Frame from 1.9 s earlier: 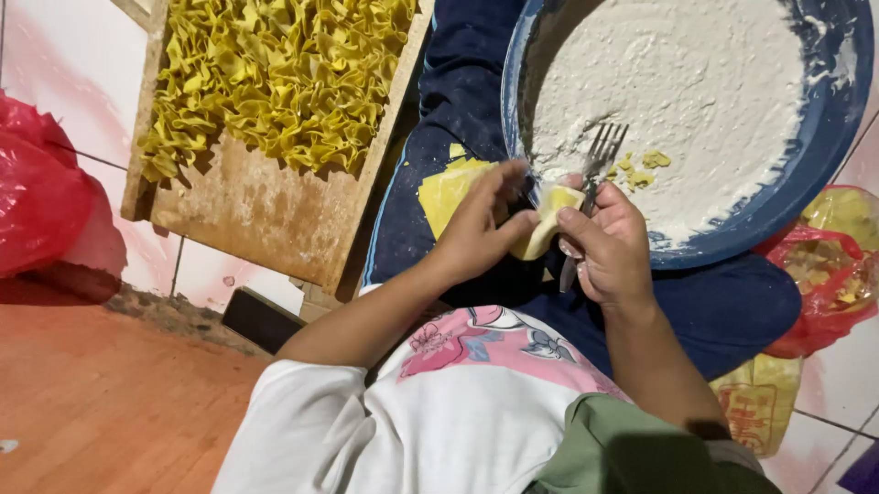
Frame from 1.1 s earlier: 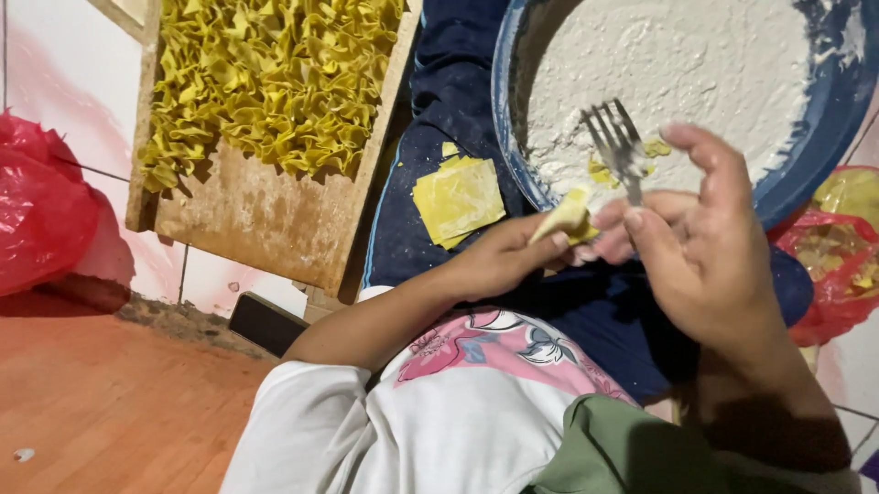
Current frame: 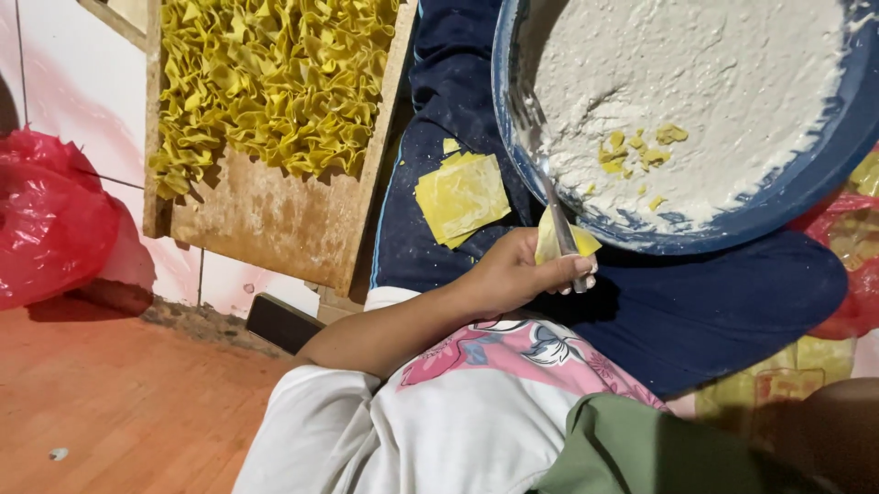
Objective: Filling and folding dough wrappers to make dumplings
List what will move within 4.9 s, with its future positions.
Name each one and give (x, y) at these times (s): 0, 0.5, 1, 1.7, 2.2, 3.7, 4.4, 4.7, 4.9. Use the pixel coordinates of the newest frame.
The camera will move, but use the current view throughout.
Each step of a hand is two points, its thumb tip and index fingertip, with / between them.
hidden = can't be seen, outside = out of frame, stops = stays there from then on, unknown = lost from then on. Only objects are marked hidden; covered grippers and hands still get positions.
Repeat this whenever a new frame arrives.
metal fork: (547, 188) (549, 186) (541, 192) (602, 166) (669, 150) (594, 191) (577, 190) (588, 203) (620, 190)
pale yellow floury dough wrapper: (563, 237) (563, 237) (555, 233) (562, 201) (561, 177) (440, 140) (535, 168) (514, 158) (512, 147)
left hand: (598, 266)/(588, 270) (597, 264)/(588, 267) (591, 255)/(581, 261) (575, 252)/(574, 235) (535, 190)/(539, 175) (402, 129)/(419, 111) (510, 144)/(526, 148) (490, 136)/(509, 133) (472, 130)/(493, 130)
right hand: (604, 207)/(615, 157) (625, 242)/(637, 212) (637, 235)/(660, 194) (569, 202)/(574, 195) (655, 159)/(643, 168) (601, 197)/(594, 188) (587, 203)/(587, 185) (600, 206)/(599, 192) (608, 195)/(618, 171)

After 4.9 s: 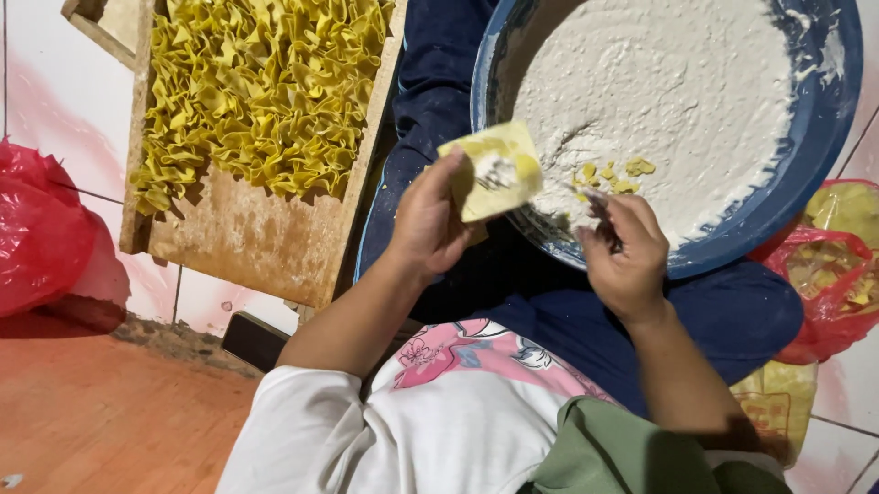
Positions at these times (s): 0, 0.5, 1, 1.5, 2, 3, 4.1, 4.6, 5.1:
metal fork: (593, 213) (551, 234) (608, 209) (582, 239) (612, 174) (576, 203) (590, 174) (584, 182) (583, 198)
pale yellow floury dough wrapper: (493, 170) (518, 196) (546, 196) (552, 214) (551, 204) (560, 203) (324, 202) (330, 209) (330, 209)
left hand: (455, 154)/(475, 154) (510, 168)/(531, 190) (526, 185)/(549, 184) (547, 219)/(548, 196) (533, 211)/(536, 185) (550, 211)/(557, 185) (329, 203)/(323, 205) (464, 239)/(455, 223) (467, 235)/(467, 236)
right hand: (583, 217)/(591, 195) (537, 202)/(539, 202) (564, 195)/(571, 188) (547, 225)/(552, 212) (590, 193)/(583, 181) (566, 197)/(565, 198) (577, 180)/(569, 180) (596, 190)/(583, 175) (595, 209)/(587, 208)

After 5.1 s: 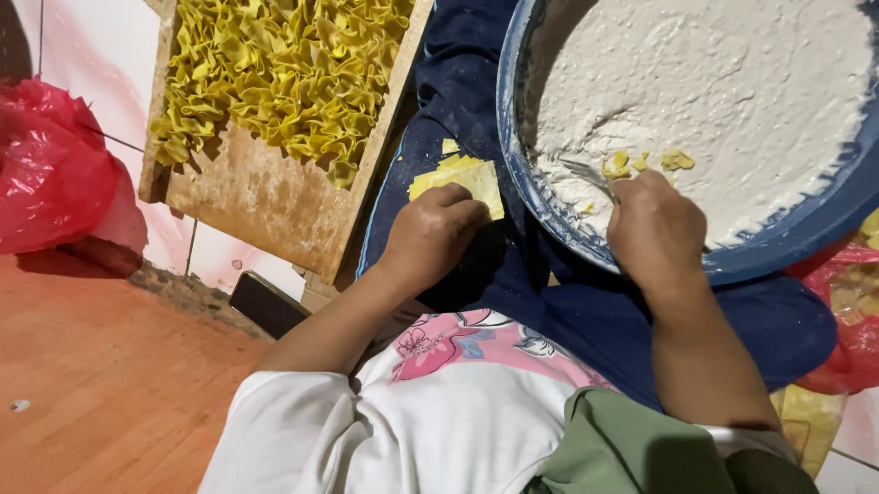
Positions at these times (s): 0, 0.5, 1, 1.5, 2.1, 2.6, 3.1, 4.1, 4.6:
metal fork: (611, 189) (588, 192) (567, 181) (589, 184) (583, 223) (599, 227) (630, 196) (615, 184) (596, 197)
yellow square dough wrapper: (467, 189) (430, 152) (520, 159) (510, 149) (532, 209) (557, 206) (563, 203) (576, 199) (582, 199)
left hand: (482, 215)/(482, 216) (397, 142)/(410, 137) (487, 133)/(508, 133) (475, 124)/(494, 121) (537, 162)/(565, 166) (550, 206)/(553, 187) (544, 205)/(550, 181) (559, 196)/(562, 176) (569, 213)/(573, 169)
right hand: (623, 202)/(614, 200) (599, 202)/(588, 192) (571, 190)/(568, 175) (563, 195)/(584, 159) (552, 210)/(556, 193) (554, 217)/(564, 199) (600, 189)/(597, 176) (563, 212)/(587, 189) (586, 188)/(587, 186)

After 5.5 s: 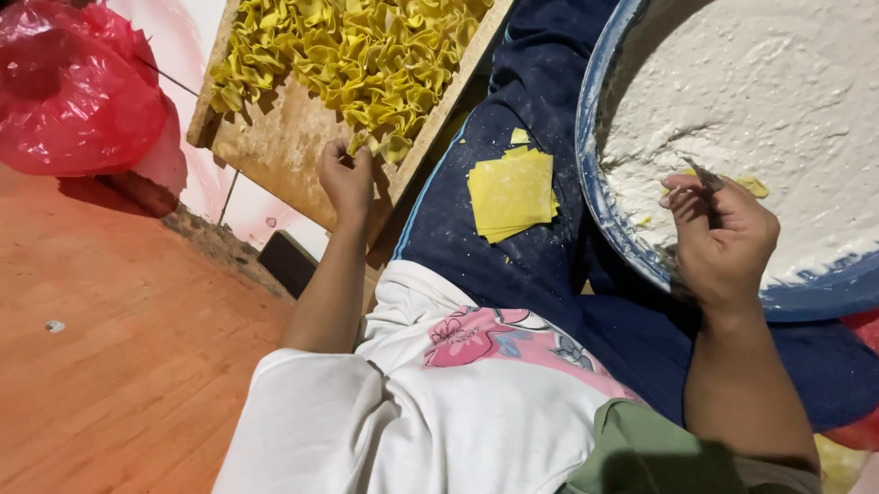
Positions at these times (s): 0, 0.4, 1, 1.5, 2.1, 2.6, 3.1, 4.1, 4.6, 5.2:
metal fork: (709, 185) (701, 185) (695, 231) (692, 248) (673, 230) (686, 224) (710, 186) (730, 222) (754, 229) (745, 234)
yellow square dough wrapper: (363, 143) (377, 128) hidden hidden hidden hidden hidden hidden hidden hidden
yellow square dough wrapper: (512, 192) (512, 192) (512, 192) (533, 181) (520, 155) (597, 123) (671, 150) (737, 173) (711, 202) (735, 214)
left hand: (362, 150)/(357, 153) (374, 134)/(369, 131) (525, 209)/(514, 205) (524, 210)/(514, 209) (470, 150)/(477, 152) (577, 124)/(576, 98) (628, 116)/(656, 121) (689, 138)/(690, 169) (680, 160)/(701, 168) (698, 207)/(703, 189)
right hand: (686, 184)/(671, 180) (687, 188)/(673, 179) (709, 241)/(698, 239) (702, 257)/(700, 265) (676, 239)/(670, 235) (699, 232)/(691, 222) (711, 199)/(717, 189) (724, 218)/(739, 199) (712, 205)/(720, 198) (726, 220)/(725, 207)

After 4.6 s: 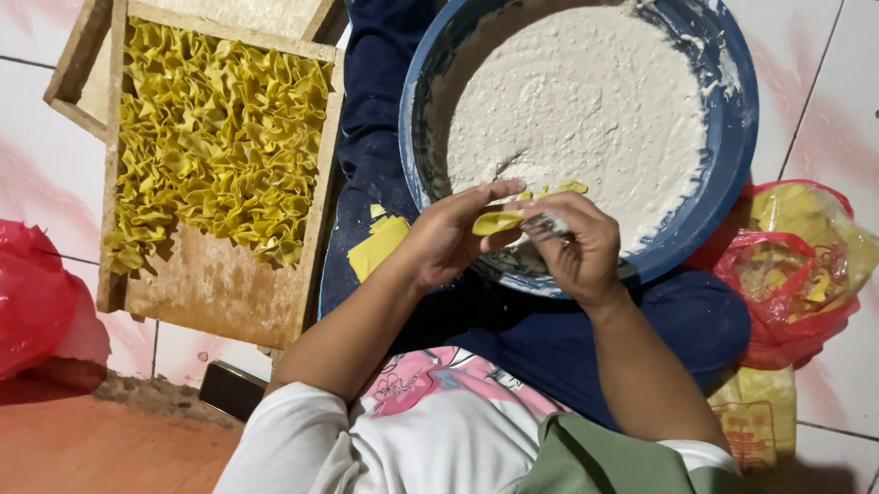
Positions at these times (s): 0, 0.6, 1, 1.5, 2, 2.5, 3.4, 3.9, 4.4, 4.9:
metal fork: (549, 228) (542, 234) (582, 233) (559, 215) (479, 225) (512, 224) (552, 231) (568, 254) (567, 254) (560, 257)
yellow square dough wrapper: (499, 221) (512, 226) (523, 228) (519, 218) (454, 235) (218, 260) hidden hidden hidden hidden
yellow square dough wrapper: (380, 248) (380, 248) (380, 248) (380, 248) (380, 248) (380, 248) (380, 248) (380, 248) (387, 247) (348, 230)
left hand: (491, 191)/(517, 189) (516, 222)/(521, 206) (506, 223)/(518, 209) (504, 226)/(510, 206) (448, 248)/(452, 218) (218, 267)/(212, 265) (275, 244)/(274, 234) (384, 276)/(383, 269) (393, 269)/(390, 264) (322, 232)/(331, 225)
right hand: (514, 220)/(516, 213) (522, 229)/(522, 218) (548, 231)/(548, 219) (515, 233)/(534, 208) (474, 235)/(470, 220) (496, 244)/(495, 234) (565, 248)/(555, 236) (578, 261)/(569, 254) (583, 261)/(580, 279) (573, 260)/(569, 254)

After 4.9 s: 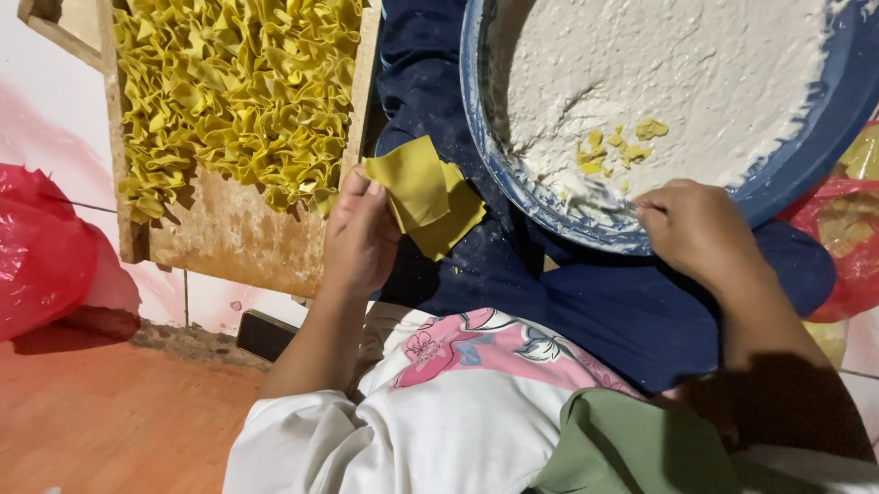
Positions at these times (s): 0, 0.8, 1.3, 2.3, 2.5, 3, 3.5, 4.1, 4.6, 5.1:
metal fork: (629, 209) (587, 214) (594, 206) (611, 183) (625, 187) (587, 217) (623, 181) (623, 149) (600, 172) (650, 132)
yellow square dough wrapper: (408, 182) (500, 178) (489, 162) (543, 172) (552, 175) (555, 183) (551, 183) (572, 173) (570, 177) (422, 182)
left hand: (383, 185)/(391, 178) (476, 166)/(494, 162) (448, 149)/(472, 144) (527, 145)/(558, 126) (544, 174)/(563, 152) (562, 186)/(561, 160) (537, 184)/(543, 162) (564, 183)/(559, 158) (573, 201)/(582, 174) (420, 184)/(412, 171)
right hand: (645, 213)/(638, 205) (592, 218)/(586, 207) (605, 218)/(600, 212) (569, 173)/(575, 161) (575, 170)/(583, 167) (571, 197)/(568, 184) (598, 186)/(594, 168) (563, 203)/(582, 170) (601, 170)/(597, 165) (610, 146)/(614, 135)

